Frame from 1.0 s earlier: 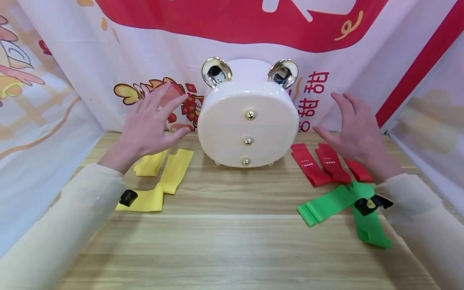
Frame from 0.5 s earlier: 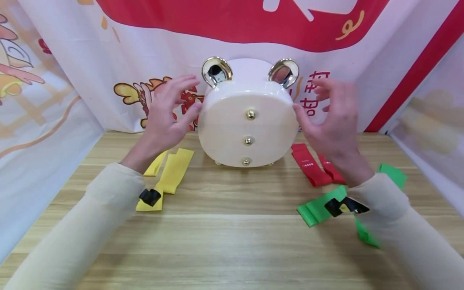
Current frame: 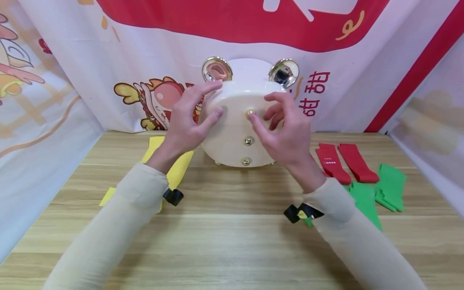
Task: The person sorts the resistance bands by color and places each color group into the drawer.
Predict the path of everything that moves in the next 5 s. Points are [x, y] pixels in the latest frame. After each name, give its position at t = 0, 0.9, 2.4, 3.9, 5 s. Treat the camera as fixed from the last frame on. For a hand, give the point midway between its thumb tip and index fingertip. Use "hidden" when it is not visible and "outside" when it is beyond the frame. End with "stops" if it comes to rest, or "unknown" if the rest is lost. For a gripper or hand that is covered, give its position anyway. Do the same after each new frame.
white drawer with gold knob: [249, 110] [249, 111] [251, 118] [251, 131] [253, 134]
right hand: [256, 106] [247, 115] [249, 124] [250, 143] [252, 149]

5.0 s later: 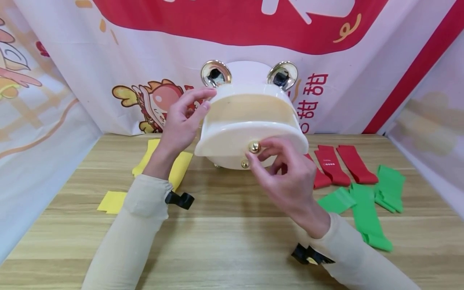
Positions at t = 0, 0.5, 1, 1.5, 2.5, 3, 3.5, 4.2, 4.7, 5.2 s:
red resistance band: [318, 176] [318, 176] [318, 176] [318, 176] [308, 168] [306, 166] [306, 166] [308, 166] [306, 163] [320, 161]
right hand: [252, 151] [275, 152] [332, 138] [332, 143] [316, 181] [313, 182] [313, 181] [313, 180] [317, 166] [327, 152]

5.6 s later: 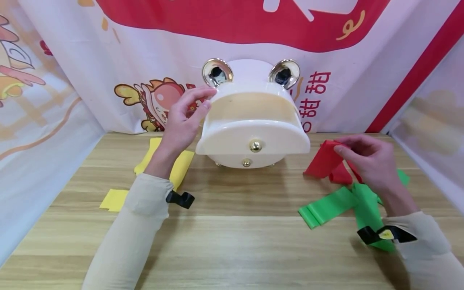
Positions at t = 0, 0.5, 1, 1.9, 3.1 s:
red resistance band: [323, 160] [322, 163] [318, 164] [326, 140] [293, 93]
right hand: [332, 141] [329, 139] [327, 138] [348, 106] [300, 52]

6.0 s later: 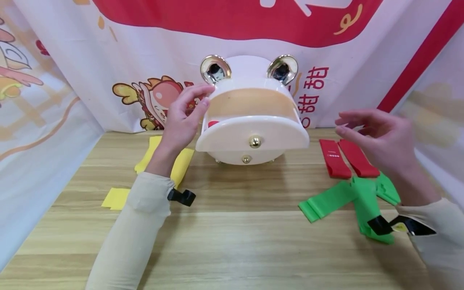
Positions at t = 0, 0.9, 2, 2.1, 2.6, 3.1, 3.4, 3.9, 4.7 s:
red resistance band: [334, 159] [334, 159] [334, 159] [334, 159] [330, 157] [330, 157] [329, 156] [326, 154] [323, 141]
right hand: [335, 121] [348, 150] [335, 162] [336, 164] [334, 170] [334, 172] [334, 171] [334, 165] [337, 127]

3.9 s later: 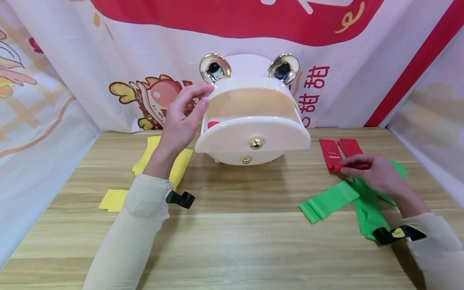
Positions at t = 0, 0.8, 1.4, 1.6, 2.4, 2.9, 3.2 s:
red resistance band: [332, 157] [332, 144] [324, 136] [323, 135] [321, 111] [315, 89] [308, 80]
right hand: [335, 165] [339, 127] [333, 105] [333, 101] [336, 67] [332, 44] [322, 32]

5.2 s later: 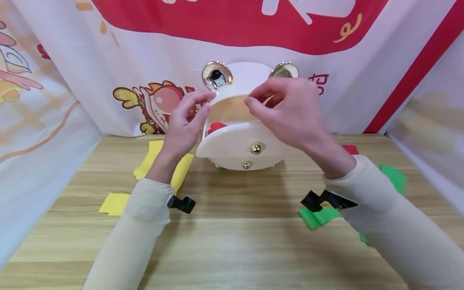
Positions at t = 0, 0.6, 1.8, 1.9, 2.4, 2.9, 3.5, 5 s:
red resistance band: [351, 150] [351, 150] [351, 150] [351, 150] [351, 150] [356, 164] stops
right hand: [244, 99] [286, 99] [355, 144] [357, 148] [364, 162] [356, 173] [357, 174] [360, 167]

